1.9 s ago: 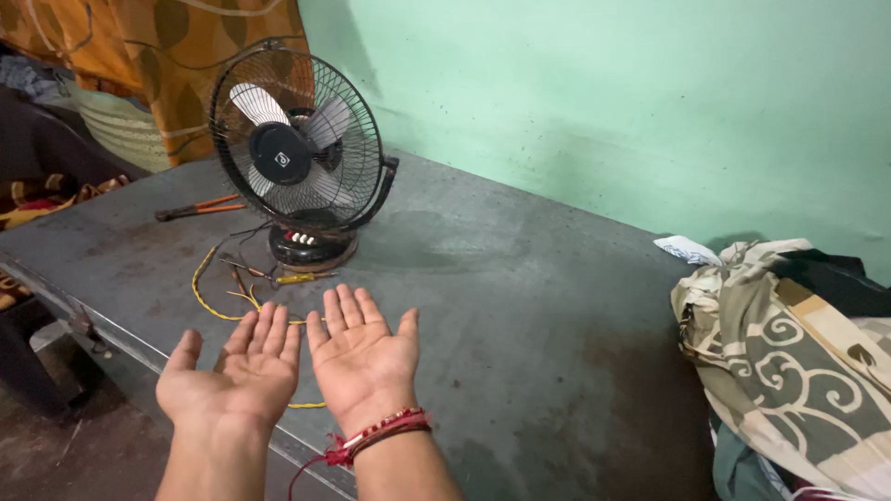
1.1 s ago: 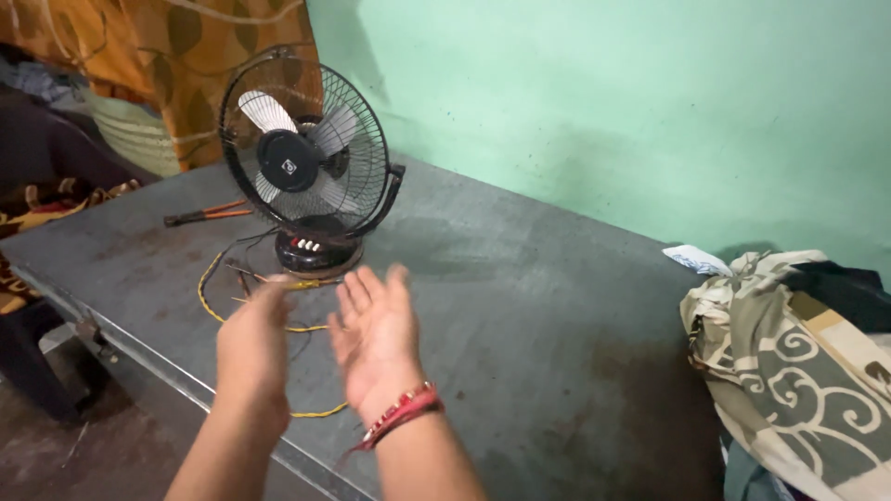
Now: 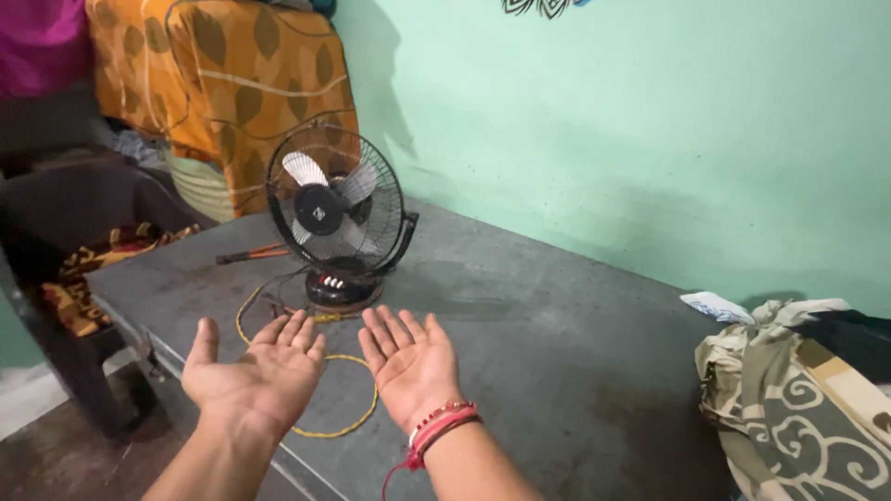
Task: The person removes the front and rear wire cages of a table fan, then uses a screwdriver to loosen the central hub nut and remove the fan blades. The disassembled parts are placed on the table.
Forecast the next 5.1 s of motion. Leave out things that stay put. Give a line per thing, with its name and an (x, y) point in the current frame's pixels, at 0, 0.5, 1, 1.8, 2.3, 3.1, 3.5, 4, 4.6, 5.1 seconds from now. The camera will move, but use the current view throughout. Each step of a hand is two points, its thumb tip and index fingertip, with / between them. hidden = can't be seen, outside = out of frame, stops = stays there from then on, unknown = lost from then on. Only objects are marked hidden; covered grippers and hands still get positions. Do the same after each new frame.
yellow twisted wire: (370, 383) (370, 383) (370, 383) (346, 282) (355, 171) (291, 176) (362, 157) (327, 239) (280, 257) (263, 270)
left hand: (205, 320)/(293, 315) (248, 339)/(293, 357) (334, 329)/(323, 322) (348, 307)/(347, 315) (319, 240)/(314, 247) (341, 168)/(338, 199) (330, 268)/(316, 272) (342, 281)/(323, 282) (276, 230)/(275, 232) (280, 272)/(287, 271)
right hand: (432, 318)/(401, 309) (416, 330)/(394, 327) (363, 360)/(379, 350) (373, 314)/(373, 319) (422, 214)/(422, 229) (329, 213)/(302, 234) (427, 173)/(444, 201) (374, 237)/(381, 251) (297, 278)/(295, 287) (293, 275)/(291, 286)

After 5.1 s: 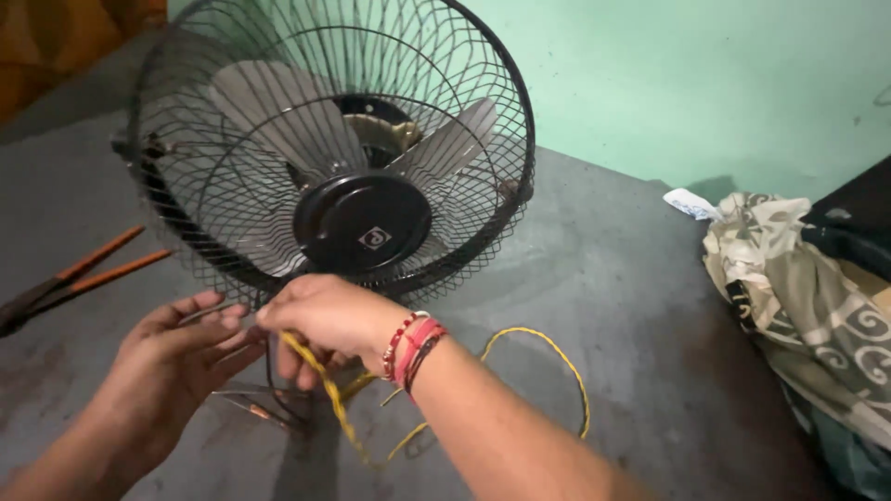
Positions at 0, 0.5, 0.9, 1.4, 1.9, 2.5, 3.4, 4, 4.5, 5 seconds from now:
yellow twisted wire: (373, 452) (371, 474) (364, 486) (356, 478) (356, 477) (370, 467) (366, 436) (366, 433) (397, 421) (422, 436)
left hand: (229, 319)/(223, 300) (273, 326)/(292, 331) (261, 340)/(282, 347) (262, 331)/(283, 338) (273, 351)/(275, 364) (291, 316)/(307, 348) (283, 318)/(289, 345) (289, 298)/(293, 325) (328, 300)/(353, 324) (170, 330)/(185, 321)
right hand: (274, 324)/(273, 342) (286, 332)/(298, 337) (282, 341)/(291, 356) (277, 329)/(279, 341) (286, 342)/(292, 353) (298, 329)/(304, 338) (308, 337)/(306, 340) (310, 304)/(323, 319) (343, 280)/(350, 302) (349, 319)/(370, 341)

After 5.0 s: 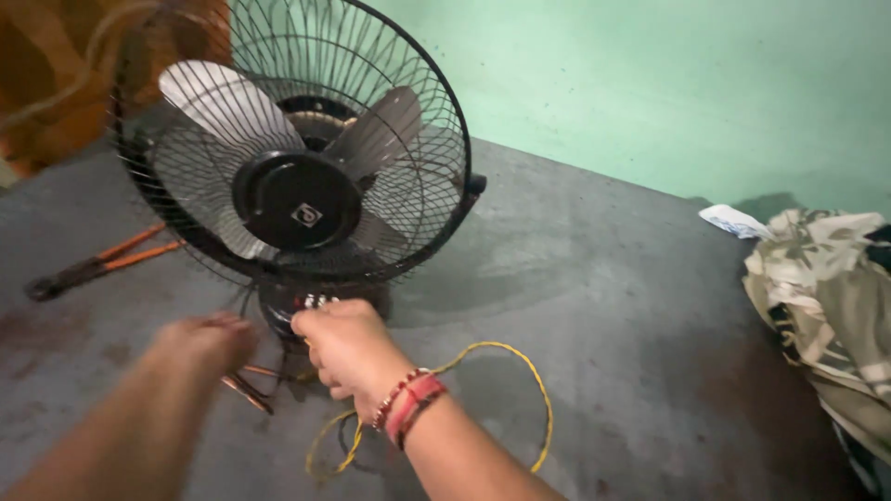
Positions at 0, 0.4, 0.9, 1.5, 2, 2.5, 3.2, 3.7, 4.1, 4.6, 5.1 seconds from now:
black table fan: (299, 178) (299, 178) (299, 178) (299, 178) (299, 178) (299, 178) (299, 178) (299, 178) (299, 178) (281, 179) (290, 179)
yellow twisted wire: (355, 434) (401, 388) (475, 433) (577, 399) (612, 290) (529, 392) (571, 416) (616, 398) (659, 312) stops
left hand: (180, 327)/(191, 319) (302, 286)/(319, 294) (456, 280)/(453, 301) (556, 283)/(560, 315) (560, 207)/(557, 203) (415, 333)/(413, 341) (408, 298)/(409, 285) (451, 427)/(445, 403) (495, 205)/(499, 198) (278, 13)/outside (248, 3)/(254, 0)
right hand: (294, 316)/(312, 338) (341, 267)/(351, 304) (465, 261)/(474, 286) (682, 205)/(666, 223) outside (655, 364)/(681, 360) (356, 419)/(362, 386) (523, 444)/(516, 443) (531, 238)/(551, 213) (346, 74)/(391, 51) (381, 55)/(396, 47)

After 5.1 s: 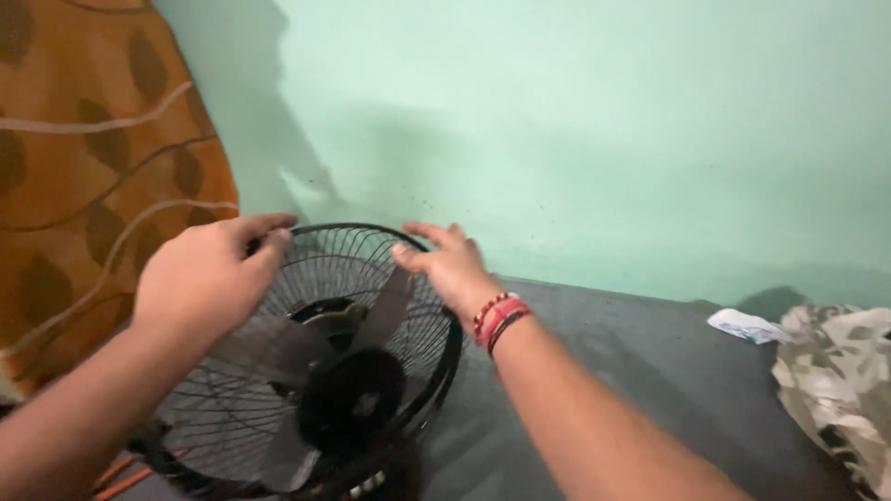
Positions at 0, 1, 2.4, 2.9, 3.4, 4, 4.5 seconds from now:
black table fan: (317, 365) (362, 380) (349, 345) (354, 343) (348, 353) (351, 351) (350, 343)
left hand: (282, 232)/(285, 221) (295, 276)/(308, 270) (332, 274)/(285, 225) (349, 274)/(287, 217) (342, 269)/(293, 216) (340, 241)/(293, 210) (340, 241)/(293, 206)
right hand: (393, 241)/(404, 225) (313, 264)/(380, 209) (364, 236)/(363, 215) (383, 217)/(379, 219) (379, 234)/(411, 213) (367, 275)/(383, 216) (293, 389)/(375, 341)

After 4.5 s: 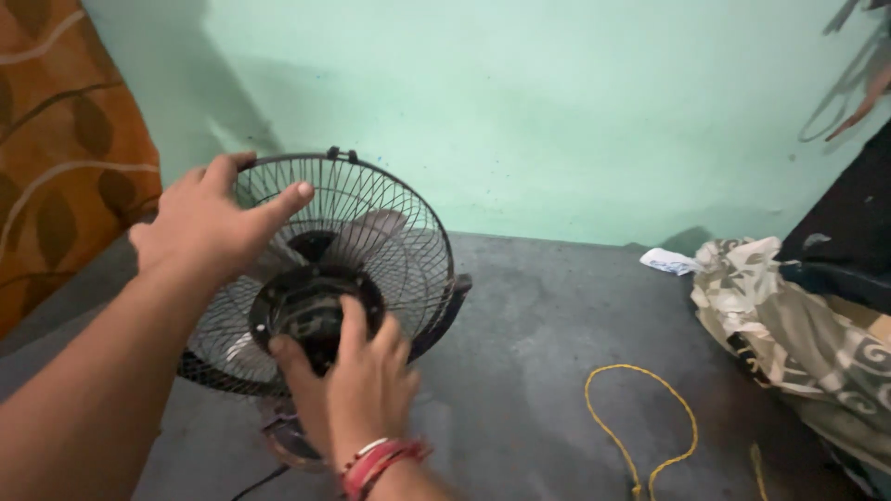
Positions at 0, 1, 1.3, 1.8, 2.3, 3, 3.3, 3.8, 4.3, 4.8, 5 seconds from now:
black table fan: (317, 303) (308, 324) (280, 287) (280, 287) (288, 296) (283, 290) (286, 290) (286, 289) (293, 292) (296, 295) (310, 315)
yellow-handled screwdriver: hidden hidden outside (379, 426) (382, 339) (370, 363) (352, 353) hidden hidden hidden hidden
left hand: (308, 192)/(245, 159) (264, 250)/(194, 202) (268, 393)/(252, 396) (270, 388)/(301, 399) (296, 334)/(267, 329) (322, 344)/(263, 333) (322, 346)/(272, 337) (320, 344)/(275, 338) (325, 345)/(274, 339) (317, 340)/(276, 352) (263, 257)/(224, 239)
right hand: (275, 346)/(353, 293) (362, 310)/(381, 319) (381, 450)/(401, 445) (392, 480)/(391, 472) (381, 344)/(374, 342) (377, 371)/(371, 351) (359, 363)/(349, 347) (355, 362)/(338, 341) (360, 366)/(345, 340) (362, 334)/(368, 315) (323, 327)/(363, 321)

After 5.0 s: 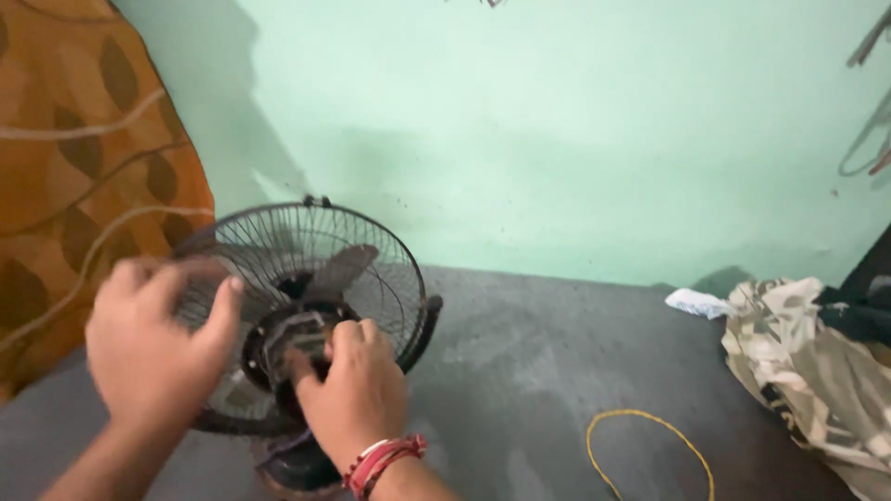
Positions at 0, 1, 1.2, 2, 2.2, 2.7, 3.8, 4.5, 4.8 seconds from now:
black table fan: (299, 341) (304, 298) (317, 291) (283, 302) (274, 311) (260, 333) (269, 363) (285, 363) (281, 362)
yellow-handled screwdriver: hidden (350, 206) (371, 204) (358, 222) (347, 221) (351, 274) hidden hidden (317, 266)
left hand: (240, 288)/(209, 271) (267, 236)/(269, 225) (292, 247)/(304, 236) (289, 261)/(301, 259) (285, 264)/(297, 264) (279, 251)/(283, 252) (277, 237)/(281, 217) (284, 237)/(286, 217) (281, 238)/(288, 216)
right hand: (294, 355)/(334, 351) (337, 250)/(371, 236) (345, 249)/(378, 230) (326, 267)/(361, 235) (316, 270)/(350, 236) (312, 219)/(324, 251) (287, 264)/(283, 263) (301, 258)/(297, 247) (308, 242)/(308, 254)

